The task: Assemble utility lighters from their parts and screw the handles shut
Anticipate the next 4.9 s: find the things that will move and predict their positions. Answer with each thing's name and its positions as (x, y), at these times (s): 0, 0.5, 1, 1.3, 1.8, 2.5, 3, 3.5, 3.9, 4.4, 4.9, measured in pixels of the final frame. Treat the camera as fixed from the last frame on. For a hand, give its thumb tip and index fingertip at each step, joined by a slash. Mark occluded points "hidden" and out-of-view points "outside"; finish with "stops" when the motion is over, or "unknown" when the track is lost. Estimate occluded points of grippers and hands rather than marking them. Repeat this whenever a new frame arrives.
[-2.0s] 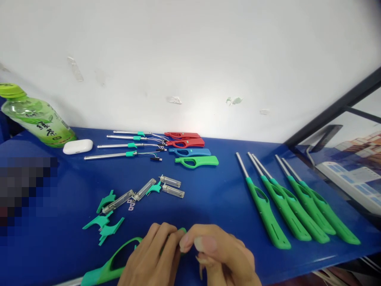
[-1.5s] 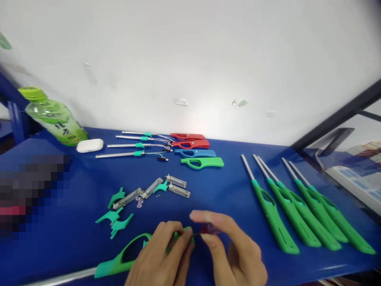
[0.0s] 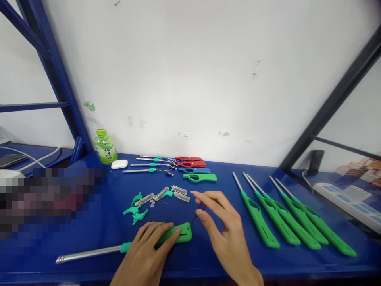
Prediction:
small screwdriver with clear purple and red handle: (199, 210) (195, 218) (193, 221) (197, 218) (197, 219) (197, 213) (191, 218) (189, 222) (192, 220) (195, 218) (192, 219)
left hand: (161, 242)/(182, 231) (147, 248)/(179, 230) (153, 245)/(182, 230) (155, 244)/(181, 229) (156, 245)/(181, 228) (156, 245)/(182, 229) (153, 244)/(179, 231) (153, 244)/(178, 230) (164, 248)/(174, 226) stops
right hand: (198, 205)/(190, 193) (198, 210)/(183, 194) (196, 210)/(178, 195) (195, 208)/(181, 195) (198, 205)/(182, 196) (185, 208)/(180, 200) (190, 205)/(178, 194) (186, 212)/(173, 195) (191, 206)/(179, 194) (197, 204)/(182, 191) (190, 208)/(177, 201)

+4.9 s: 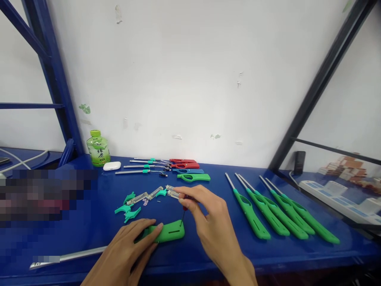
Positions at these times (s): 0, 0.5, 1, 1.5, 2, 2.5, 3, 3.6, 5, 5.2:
assembled green utility lighter: (124, 244) (123, 244) (123, 244) (124, 244) (123, 246) (121, 249) (130, 240) (130, 239) (246, 187) (235, 196)
small screwdriver with clear purple and red handle: (185, 207) (189, 203) (187, 203) (182, 209) (185, 207) (189, 202) (218, 193) (189, 211) (183, 234) (183, 234)
left hand: (156, 243)/(166, 224) (156, 244)/(169, 222) (156, 242)/(169, 222) (157, 243)/(170, 224) (143, 242)/(165, 228) (142, 238)/(164, 228) (144, 241)/(164, 221) (142, 243)/(162, 221) (135, 227)/(152, 224) (137, 226)/(152, 223)
right hand: (183, 198)/(170, 190) (182, 196)/(176, 189) (182, 197)/(175, 185) (183, 196)/(170, 185) (187, 197)/(174, 183) (185, 196)/(181, 193) (222, 179)/(219, 180) (189, 205)/(194, 211) (255, 189)/(250, 195) (242, 197)/(245, 216)

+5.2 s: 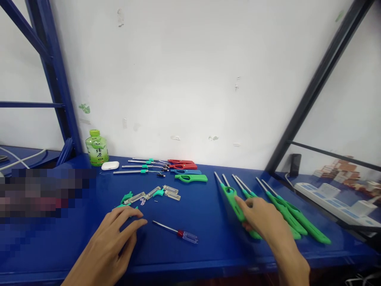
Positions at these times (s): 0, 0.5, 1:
assembled green utility lighter: (230, 197) (218, 214) (232, 208)
right hand: (237, 198)/(240, 216) (213, 214)/(215, 209) (230, 207)/(226, 206)

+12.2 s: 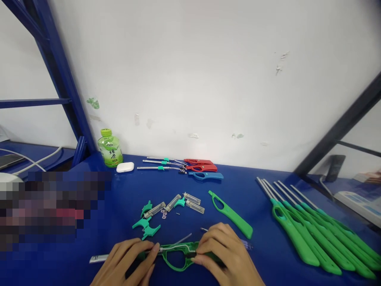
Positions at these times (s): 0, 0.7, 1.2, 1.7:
teal plastic trigger: (150, 231) (150, 231) (146, 226) (153, 223)

